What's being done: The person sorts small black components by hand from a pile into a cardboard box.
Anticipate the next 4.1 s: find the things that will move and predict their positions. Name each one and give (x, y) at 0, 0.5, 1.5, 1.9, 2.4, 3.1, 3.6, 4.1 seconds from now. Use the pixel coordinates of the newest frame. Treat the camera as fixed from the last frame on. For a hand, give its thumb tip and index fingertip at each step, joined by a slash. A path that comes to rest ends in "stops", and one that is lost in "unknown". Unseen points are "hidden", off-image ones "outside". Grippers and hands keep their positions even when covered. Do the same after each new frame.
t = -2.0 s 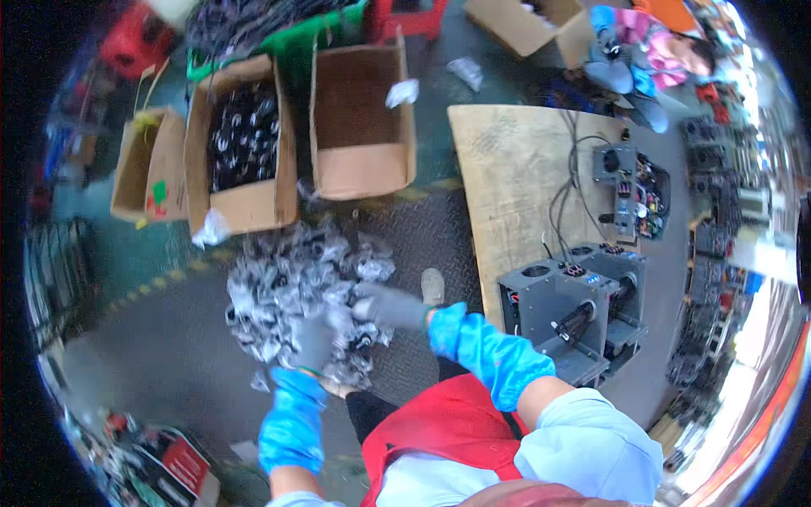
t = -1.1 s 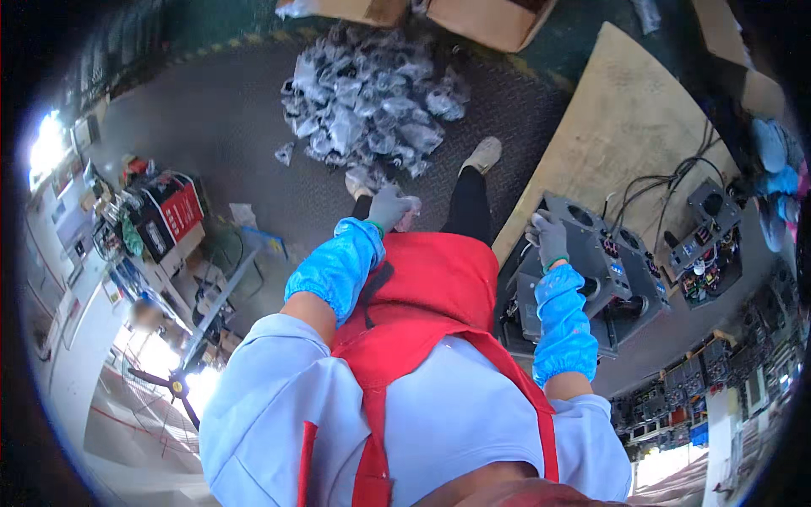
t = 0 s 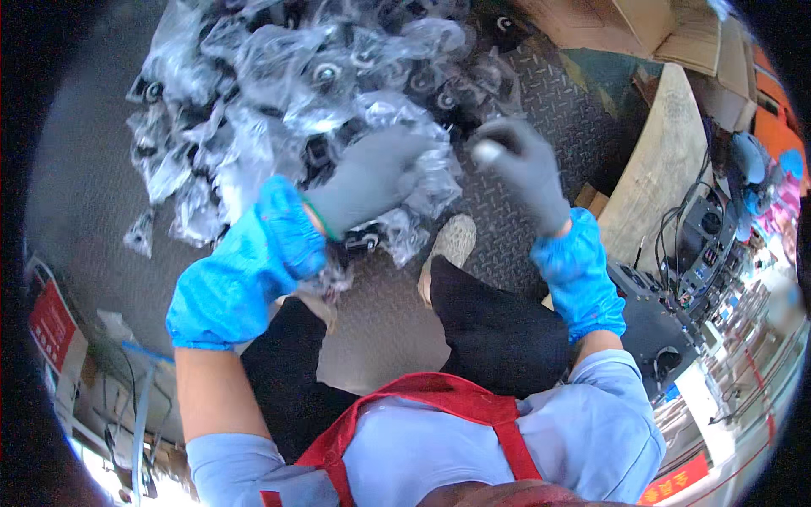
bunch of empty clear plastic bags: (431, 171) (437, 115) (426, 80) (472, 117) (374, 123) (447, 114) (414, 128) (410, 136)
clear plastic caster bag: (497, 84) (530, 66) hidden hidden hidden hidden hidden hidden
clear plastic caster bag: hidden (500, 138) (489, 135) (493, 87) hidden hidden hidden hidden
left hand: (416, 172)/(429, 142) (418, 122)/(420, 101) (418, 103)/(416, 73) (466, 155)/(487, 80) (369, 145)/(358, 117) (450, 142)/(450, 82) (418, 154)/(425, 109) (410, 146)/(410, 120)
right hand: (495, 137)/(501, 123) (564, 69)/(560, 63) (502, 129)/(514, 114) (504, 111)/(494, 96) outside (551, 53)/(549, 49) (463, 32)/(467, 17) (456, 47)/(470, 39)

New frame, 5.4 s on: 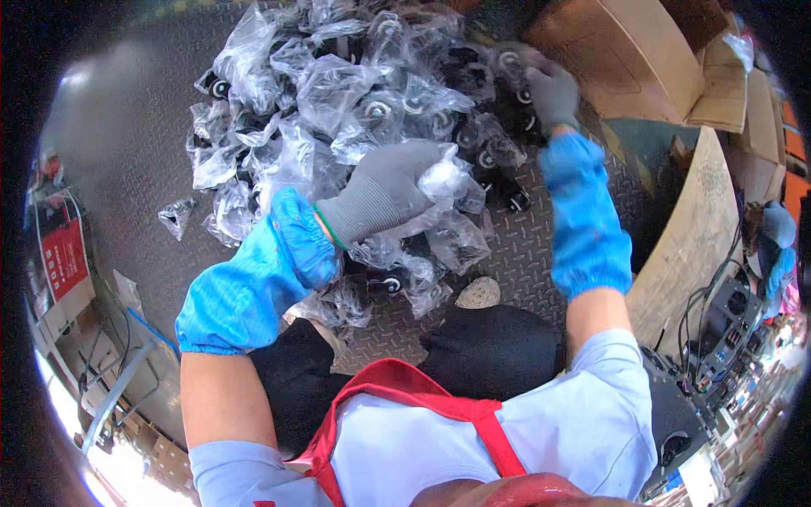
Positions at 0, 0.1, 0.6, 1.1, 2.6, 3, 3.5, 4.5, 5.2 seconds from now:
bunch of empty clear plastic bags: (444, 177) (442, 178) (500, 158) (471, 176) (457, 158) (448, 178) (482, 135) (460, 136) (396, 92)
clear plastic caster bag: (511, 63) (523, 62) (519, 122) hidden hidden hidden hidden hidden hidden
clear plastic caster bag: hidden hidden hidden hidden (497, 59) (476, 69) (509, 134) hidden hidden
left hand: (449, 190)/(444, 166) (450, 190)/(442, 167) (503, 186)/(501, 138) (468, 193)/(463, 177) (451, 179)/(449, 151) (440, 198)/(436, 171) (495, 154)/(490, 81) (469, 140)/(467, 106) (408, 100)/(390, 61)
right hand: (527, 67)/(535, 66) (547, 75)/(551, 71) (542, 136)/(530, 132) (493, 82)/(504, 86) (500, 52)/(508, 54) (485, 63)/(481, 51) (503, 118)/(490, 97) (524, 140)/(502, 113) (551, 120)/(551, 109)

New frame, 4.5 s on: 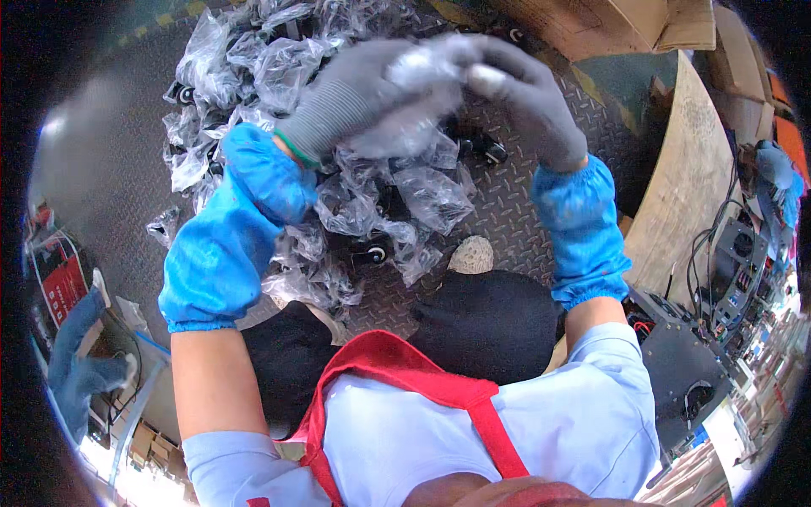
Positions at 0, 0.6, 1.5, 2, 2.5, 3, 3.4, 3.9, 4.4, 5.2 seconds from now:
bunch of empty clear plastic bags: (416, 86) (348, 56) (377, 78) (402, 75) (429, 93) (374, 70) (423, 85) (321, 85) (335, 94) (324, 72)
clear plastic caster bag: hidden hidden (460, 90) (488, 81) (463, 84) hidden hidden hidden hidden hidden
clear plastic caster bag: hidden hidden hidden hidden hidden (473, 110) (470, 64) hidden hidden hidden
left hand: (425, 87)/(420, 57) (359, 60)/(339, 30) (380, 98)/(370, 57) (397, 99)/(390, 57) (435, 99)/(447, 41) (367, 77)/(359, 37) (445, 91)/(451, 22) (331, 43)/(318, 7) (358, 49)/outside (339, 43)/(330, 6)
right hand: (477, 74)/(453, 55) (513, 63)/(512, 54) (473, 86)/(474, 76) (487, 91)/(511, 80) (467, 81)/(455, 60) (500, 108)/(499, 102) (503, 61)/(493, 51) (459, 73)/(453, 68) (487, 58)/(475, 49) (493, 59)/(500, 60)

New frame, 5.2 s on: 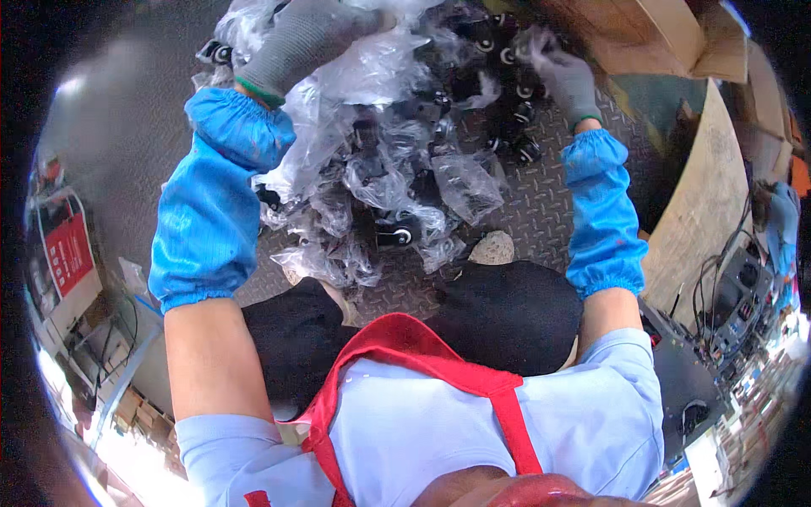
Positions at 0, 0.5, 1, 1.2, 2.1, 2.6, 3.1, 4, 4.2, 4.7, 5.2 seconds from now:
bunch of empty clear plastic bags: (380, 44) (417, 42) (467, 58) (419, 42) (380, 62) (383, 64) (406, 57) (468, 73) (484, 75) (493, 100) (328, 40)
clear plastic caster bag: (532, 48) (548, 75) (517, 48) hidden hidden hidden hidden hidden hidden hidden hidden
clear plastic caster bag: (466, 185) (466, 185) (466, 185) (466, 185) (466, 185) (466, 185) (466, 185) (466, 185) (462, 187) (550, 110) hidden
left hand: (401, 18)/outside (416, 36)/(411, 0) (504, 48)/(502, 15) (438, 35)/(435, 10) (402, 29)/outside (389, 29)/outside (428, 50)/outside (500, 35)/(510, 15) (506, 39)/(515, 18) (540, 99)/(548, 15) outside
right hand: (534, 58)/(539, 60) (543, 52)/(554, 52) (518, 40)/(501, 22) (493, 86)/(501, 70) (453, 120)/(473, 113) (482, 67)/(504, 55) (534, 36)/(519, 38) (496, 171)/(511, 156) (485, 182)/(503, 167) (557, 111)/(548, 108) (484, 45)/(504, 25)

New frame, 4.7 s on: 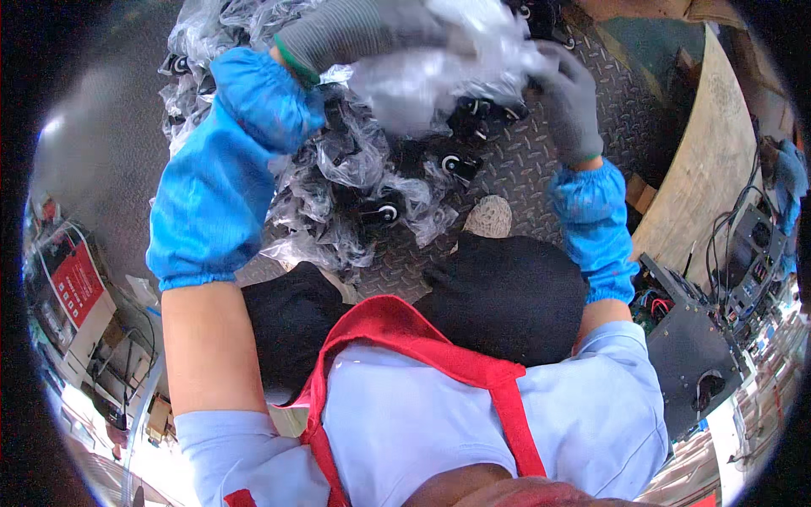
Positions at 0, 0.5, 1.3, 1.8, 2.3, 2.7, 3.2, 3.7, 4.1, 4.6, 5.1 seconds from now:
bunch of empty clear plastic bags: (446, 57) (249, 39) (289, 42) (321, 39) (236, 55) (273, 43) (306, 40) (392, 36) (366, 92) (416, 79) (377, 90)
clear plastic caster bag: hidden hidden (403, 20) (479, 2) hidden hidden hidden hidden hidden hidden hidden
clear plastic caster bag: hidden hidden hidden hidden (397, 19) (507, 48) (519, 64) (432, 1) hidden hidden hidden
clear plastic caster bag: hidden hidden hidden hidden hidden hidden hidden hidden outside (430, 26) hidden
left hand: (500, 47)/outside outside outside (322, 13)/outside outside outside outside (404, 28)/outside (358, 111)/(359, 77) (405, 93)/(416, 39) (361, 106)/(362, 78)
right hand: (530, 58)/(521, 56) outside (437, 48)/(424, 39) outside (405, 25)/(417, 8) (513, 39)/(520, 27) (523, 58)/(528, 40) (458, 9)/outside outside (468, 75)/(460, 58) outside

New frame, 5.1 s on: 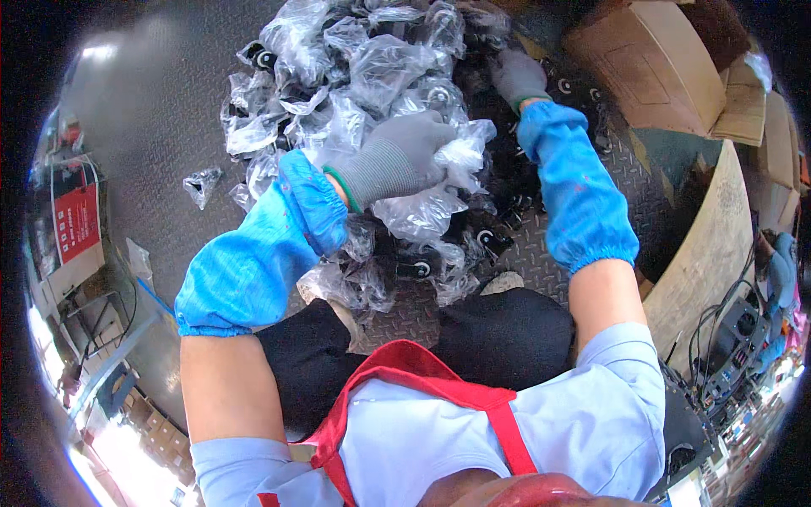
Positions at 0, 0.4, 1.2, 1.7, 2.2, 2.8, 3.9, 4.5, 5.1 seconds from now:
bunch of empty clear plastic bags: (456, 158) (471, 177) (482, 156) (494, 153) (486, 146) (497, 195) (489, 154) (510, 139) (442, 174)
clear plastic caster bag: (479, 70) (535, 136) hidden hidden hidden hidden hidden hidden hidden
clear plastic caster bag: hidden hidden hidden hidden (479, 27) (546, 140) hidden hidden hidden
left hand: (440, 169)/(445, 143) (457, 182)/(464, 163) (475, 171)/(484, 136) (481, 170)/(488, 134) (474, 160)/(476, 131) (474, 198)/(484, 179) (475, 165)/(474, 141) (491, 154)/(502, 133) (400, 197)/(418, 166)
right hand: (492, 63)/(500, 58) (559, 145)/(570, 153) (497, 85)/(514, 65) (549, 101)/(546, 101) (478, 23)/outside (570, 146)/(568, 140) (491, 54)/(505, 52) (519, 81)/(504, 70) (534, 51)/(525, 50)

